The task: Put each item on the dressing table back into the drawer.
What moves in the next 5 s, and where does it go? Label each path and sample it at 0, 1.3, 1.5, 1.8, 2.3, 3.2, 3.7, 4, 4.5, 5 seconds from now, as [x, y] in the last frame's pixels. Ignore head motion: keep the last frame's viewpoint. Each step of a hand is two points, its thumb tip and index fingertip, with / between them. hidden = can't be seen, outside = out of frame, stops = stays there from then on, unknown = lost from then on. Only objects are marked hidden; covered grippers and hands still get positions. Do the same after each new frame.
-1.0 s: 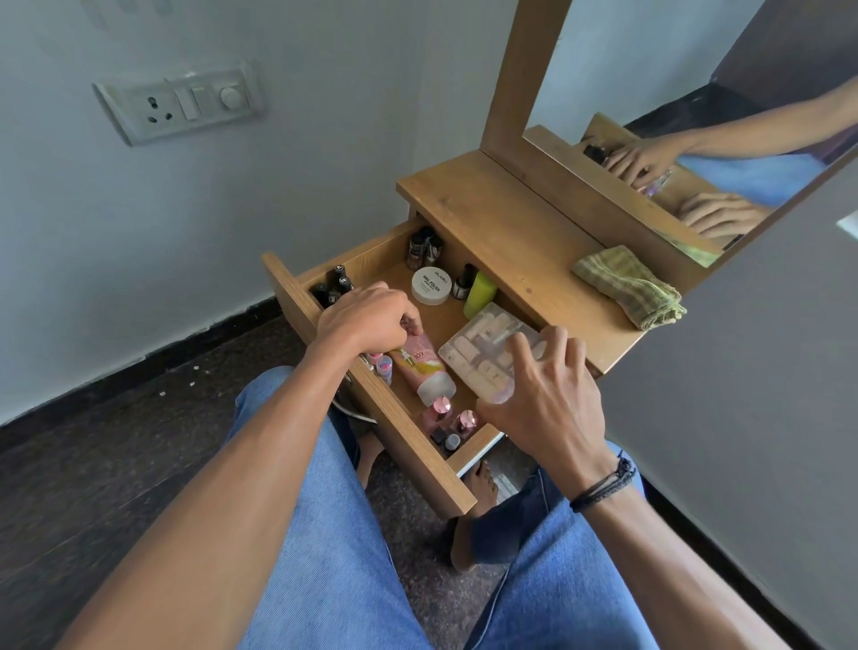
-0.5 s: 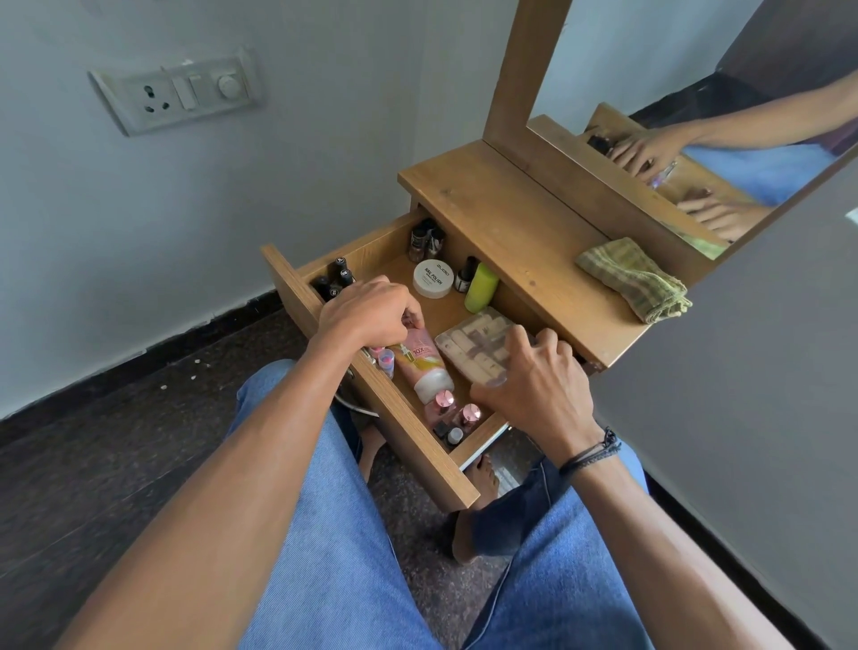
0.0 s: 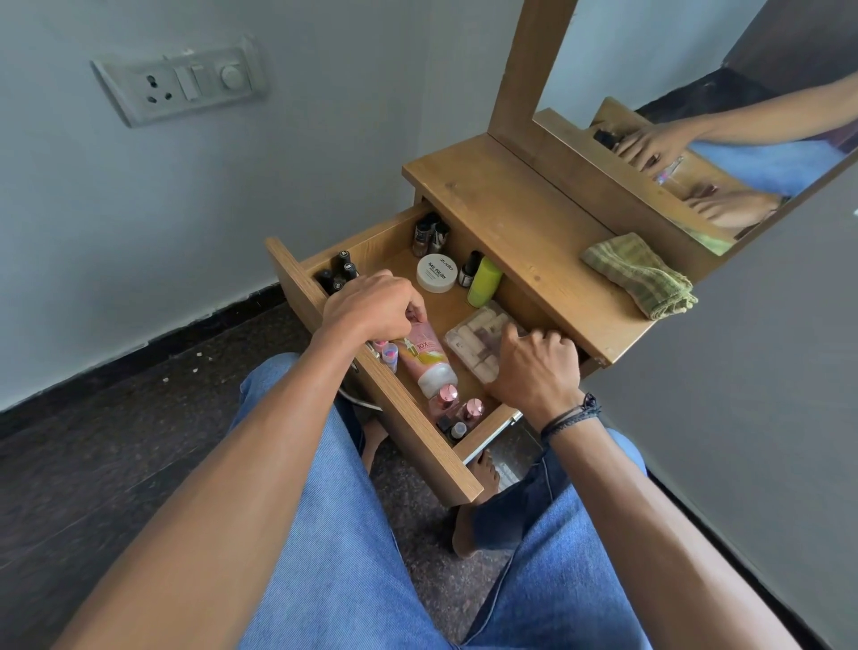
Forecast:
clear plastic compartment box: [485, 342] [529, 346] [529, 346] [529, 346] [529, 346] [529, 346] [529, 346] [529, 346] [529, 346] hidden
wooden drawer: [408, 343] [408, 343] [408, 343] [410, 339] [410, 338] [426, 325] [425, 326] [425, 325] [427, 323] [446, 311]
pink Vaseline lotion tube: [422, 351] [467, 346] stops
left hand: [400, 328]/[429, 317] [380, 265]/[410, 254] [301, 279]/[304, 233] [308, 307]/[316, 291] [308, 305]/[312, 296] [353, 300]/[344, 281] [355, 298]/[347, 279] [354, 299]/[345, 279] [377, 301]/[360, 277] [440, 300]/[402, 277]
right hand: [484, 371]/[513, 331] [485, 371]/[478, 352] [491, 362]/[483, 354] [456, 378]/[464, 358] [447, 373]/[451, 346] [542, 339]/[531, 331] [472, 380]/[470, 348] [476, 374]/[470, 347] [510, 342]/[513, 319] [491, 373]/[527, 302]

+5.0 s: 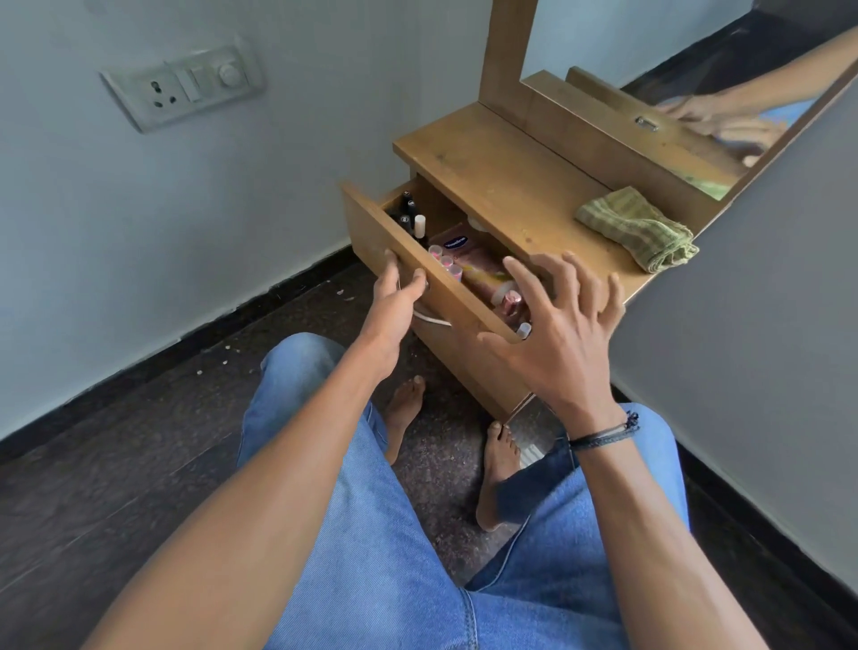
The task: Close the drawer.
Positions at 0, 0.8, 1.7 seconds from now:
wooden drawer: [442, 281] [469, 250] [465, 239]
left hand: [432, 268]/[398, 251] [501, 297]/[485, 244] [489, 256]/[511, 204]
right hand: [484, 335]/[515, 262] [565, 289]/[568, 268] [548, 278]/[552, 266]

